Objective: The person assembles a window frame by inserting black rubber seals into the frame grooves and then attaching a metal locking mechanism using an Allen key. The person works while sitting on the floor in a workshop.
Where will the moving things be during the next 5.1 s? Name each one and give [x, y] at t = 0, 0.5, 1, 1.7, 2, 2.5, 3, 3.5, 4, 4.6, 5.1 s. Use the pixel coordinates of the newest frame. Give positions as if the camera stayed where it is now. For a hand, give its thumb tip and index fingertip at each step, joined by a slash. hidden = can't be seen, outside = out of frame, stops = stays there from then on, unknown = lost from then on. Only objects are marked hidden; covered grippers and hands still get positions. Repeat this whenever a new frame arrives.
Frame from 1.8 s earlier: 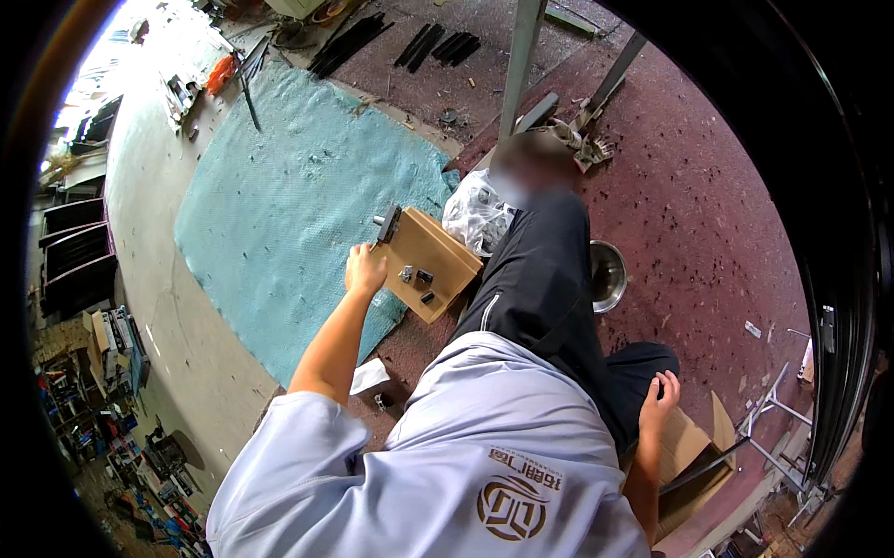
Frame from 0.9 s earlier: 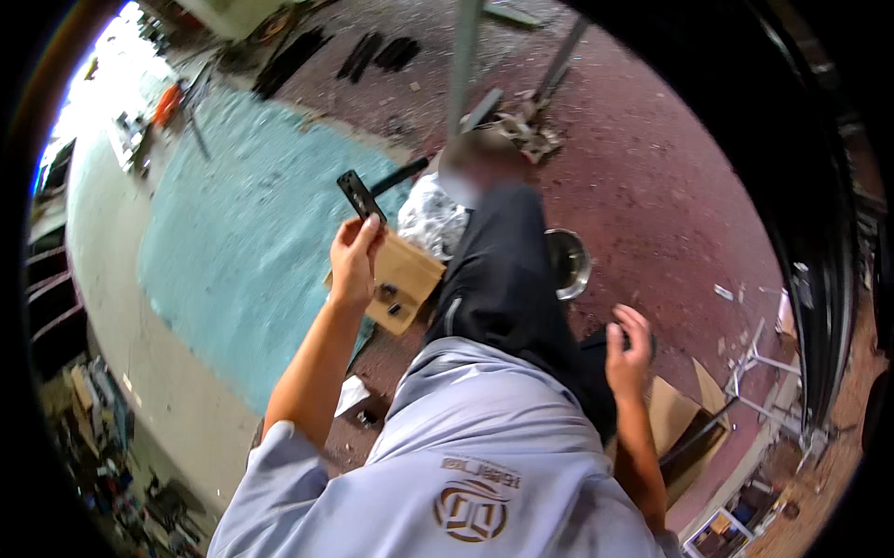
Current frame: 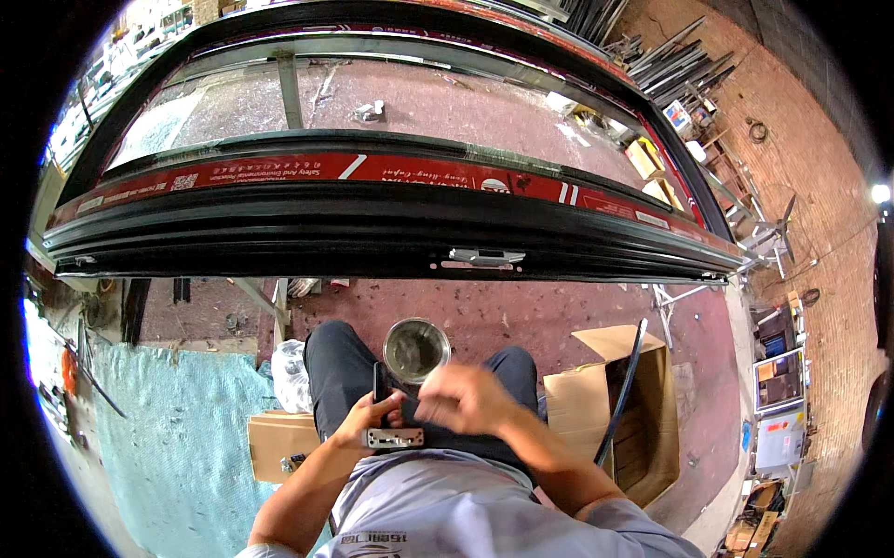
black window handle with metal base plate: [391, 435] [348, 447] [351, 442] [260, 491] [293, 493] [292, 482] [278, 450] [350, 444] [361, 453] [377, 449] [430, 444]
silver Allen key: hidden hidden [514, 316] [469, 372] [470, 373] [469, 374] [403, 363] [408, 394] [407, 400] [410, 418] [512, 388]
small metal screw: hidden hidden hidden hidden hidden hidden hidden [355, 392] [357, 392] [375, 392] [451, 377]
left hand: [396, 394]/[400, 399] [340, 398]/[348, 403] [344, 394]/[354, 400] [258, 468]/[257, 474] [283, 478]/[279, 475] [288, 466]/[282, 468] [256, 415]/[264, 422] [329, 371]/[348, 382] [339, 381]/[357, 385] [357, 380]/[373, 387] [424, 372]/[439, 382]
right hand: [438, 397]/[435, 383] [550, 236]/[552, 240] [519, 320]/[510, 333] [465, 361]/[469, 365] [464, 362]/[471, 366] [465, 368]/[471, 371] [445, 362]/[435, 363] [461, 395]/[448, 389] [463, 403]/[454, 397] [444, 434]/[444, 423] [520, 391]/[503, 383]

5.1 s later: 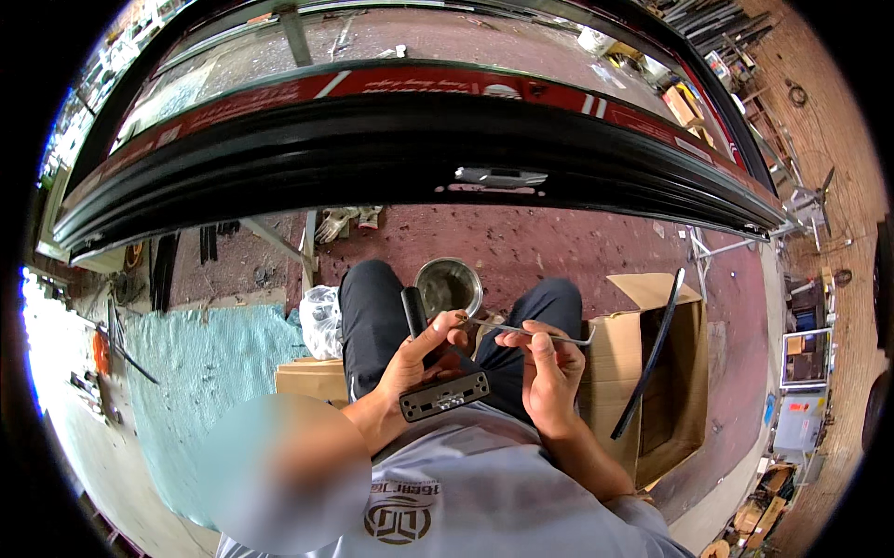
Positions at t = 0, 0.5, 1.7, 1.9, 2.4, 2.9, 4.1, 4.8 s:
black window handle with metal base plate: [443, 393] [462, 283] [465, 235] [465, 207] [464, 149] [461, 158] hidden [482, 216]
silver Allen key: [534, 333] [613, 293] [635, 302] [657, 271] [659, 221] [657, 210] [623, 137] [593, 139]
small metal screw: [468, 319] [555, 278] [557, 278] [584, 243] [571, 211] [575, 209] [552, 175] [552, 192]
left hand: [439, 314]/[456, 325] [449, 232]/[474, 236] [468, 172]/[483, 180] [461, 175]/[481, 183] [474, 183]/[496, 193] [485, 192]/[508, 201] [472, 162]/[498, 165] [476, 147]/[501, 155]
right hand: [541, 337]/[523, 327] [646, 307]/[630, 288] [658, 317]/[640, 294] [681, 291]/[664, 266] [673, 223]/[655, 217] [675, 206]/[657, 212] [596, 142]/[593, 151] [579, 139]/[584, 149]

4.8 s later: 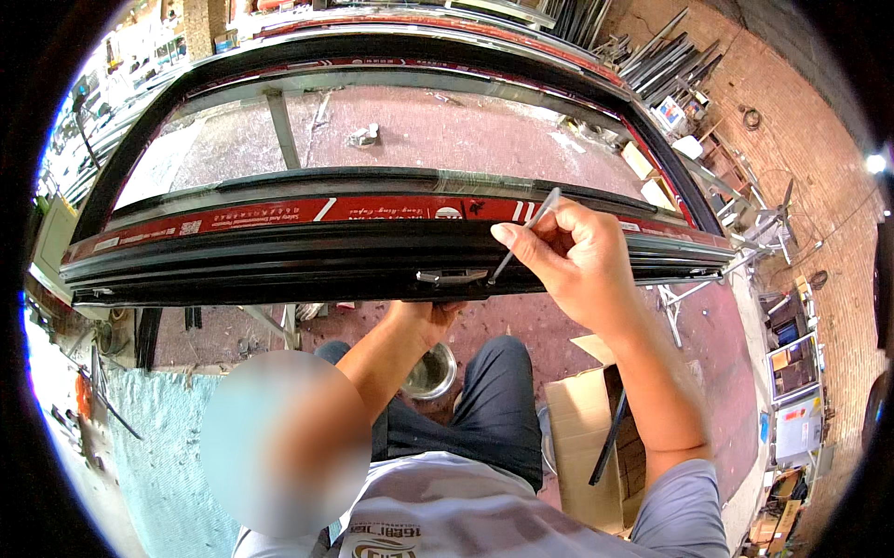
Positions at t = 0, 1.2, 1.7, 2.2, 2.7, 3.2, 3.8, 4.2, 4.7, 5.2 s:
black window handle with metal base plate: [447, 297] [447, 294] [448, 295] [449, 296] [448, 296] [448, 293] [451, 274] stops
silver Allen key: [522, 234] [522, 237] [519, 241] [523, 236] [522, 228] [538, 260] [489, 362] [491, 360] [509, 373] [493, 379]
left hand: [435, 240]/[457, 246] [433, 242]/[452, 246] [436, 245]/[452, 249] [436, 241]/[454, 248] [438, 243]/[456, 248] [413, 253]/[441, 262] [285, 483]/[283, 482] [313, 476]/[310, 470] [318, 476]/[316, 476] [294, 478]/[294, 479]
right hand: [510, 237]/[516, 243] [513, 236]/[520, 242] [512, 238]/[519, 250] [511, 240]/[521, 249] [507, 232]/[519, 249] [539, 249]/[537, 250] [493, 351]/[488, 358] [495, 349]/[491, 355] [516, 363]/[510, 367] [495, 371]/[492, 374]

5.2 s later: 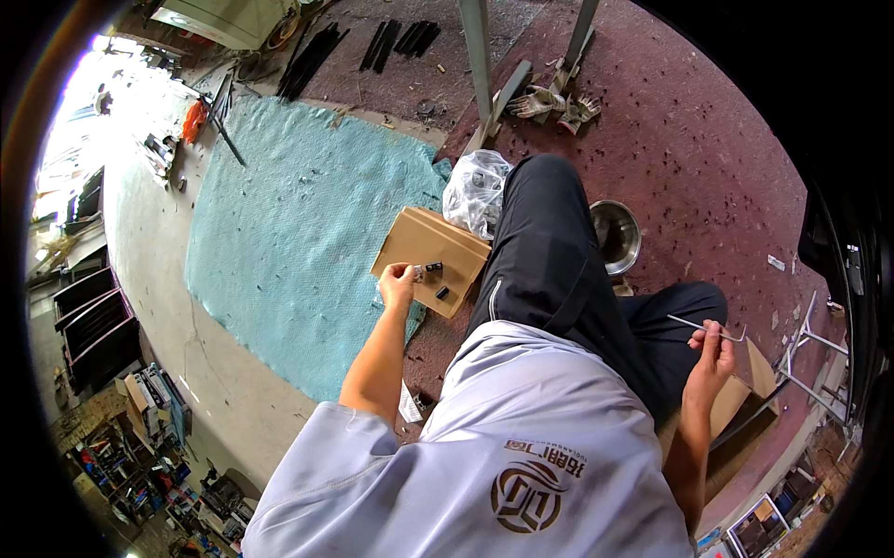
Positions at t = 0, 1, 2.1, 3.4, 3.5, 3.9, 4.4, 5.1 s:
silver Allen key: [705, 329] [713, 340] [710, 317] [710, 310] [710, 313] [710, 313] [709, 313] [706, 307]
left hand: [409, 267]/[409, 268] [423, 271]/[413, 273] [616, 233]/[609, 217] [441, 281]/[433, 269] [437, 277]/[430, 267] [434, 276]/[431, 268] [431, 275]/[425, 268] [614, 180]/[613, 151]
right hand: [716, 326]/[706, 323] [724, 337]/[713, 333] [713, 316]/[706, 311] stops

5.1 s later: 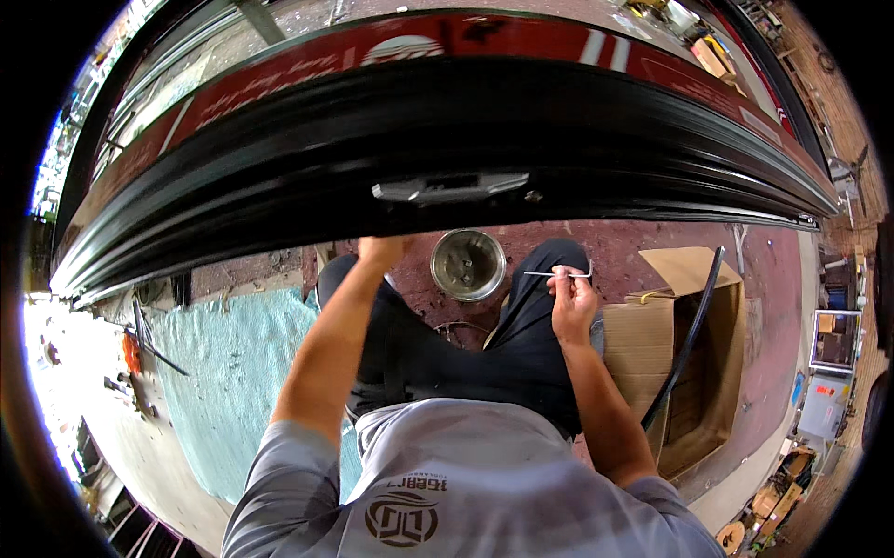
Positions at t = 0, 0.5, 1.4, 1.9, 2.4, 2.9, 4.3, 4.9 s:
silver Allen key: [557, 275] [550, 286] [524, 322] [523, 351] [527, 358] [522, 358] [360, 37] [383, 66]
small metal screw: hidden hidden [459, 318] [457, 341] [455, 348] [443, 339] hidden hidden
left hand: [416, 228]/[404, 204] [419, 253]/[414, 240] [442, 319]/[441, 291] [444, 343]/[445, 313] [440, 349]/[433, 334] [431, 347]/[432, 325] [361, 161]/[340, 57] [362, 161]/[316, 98]
right hand: [566, 273]/[559, 273] [574, 275]/[566, 281] [540, 324]/[522, 318] [526, 354]/[517, 346] [514, 363]/[503, 348] [529, 367]/[518, 358] [324, 113]/[396, 97] [332, 82]/[357, 57]

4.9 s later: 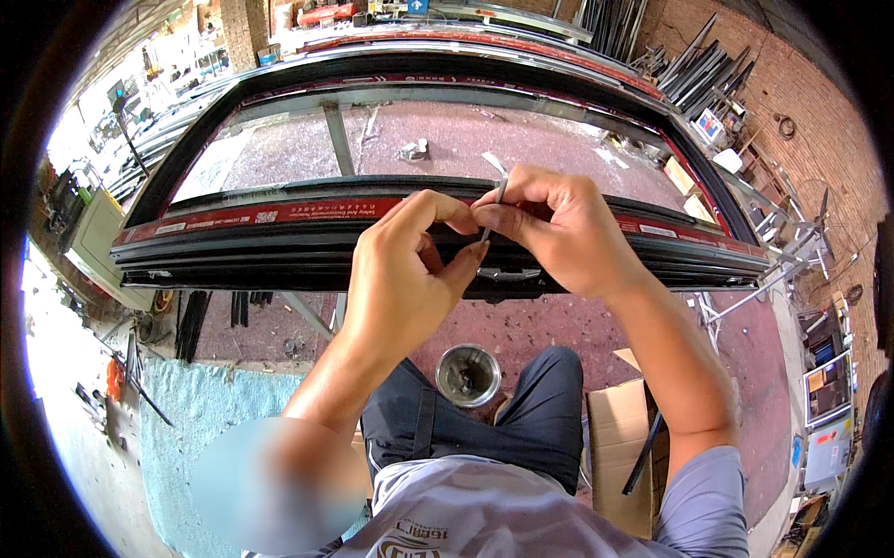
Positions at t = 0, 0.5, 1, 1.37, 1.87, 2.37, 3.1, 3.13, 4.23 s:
silver Allen key: [493, 216] [480, 230] [479, 223] [484, 239] [480, 233] [491, 200] [482, 204] [483, 204] [467, 234]
small metal screw: hidden [465, 281] [464, 281] [465, 282] [463, 282] hidden hidden hidden [447, 286]
left hand: [475, 252]/[463, 221] [496, 218]/[476, 195] [487, 199]/[484, 189] [503, 210]/[488, 199] [484, 212]/[492, 209] [484, 219]/[490, 215] [481, 216]/[485, 222] [480, 218]/[484, 223] [471, 304]/[463, 282]
right hand: [481, 219]/[482, 210] [476, 226]/[488, 221] [483, 222]/[477, 224] [480, 230]/[492, 232] [531, 213]/[536, 198] [485, 174]/[490, 165] [477, 199]/[502, 183] [474, 204]/[493, 182] [496, 176]/[469, 205]

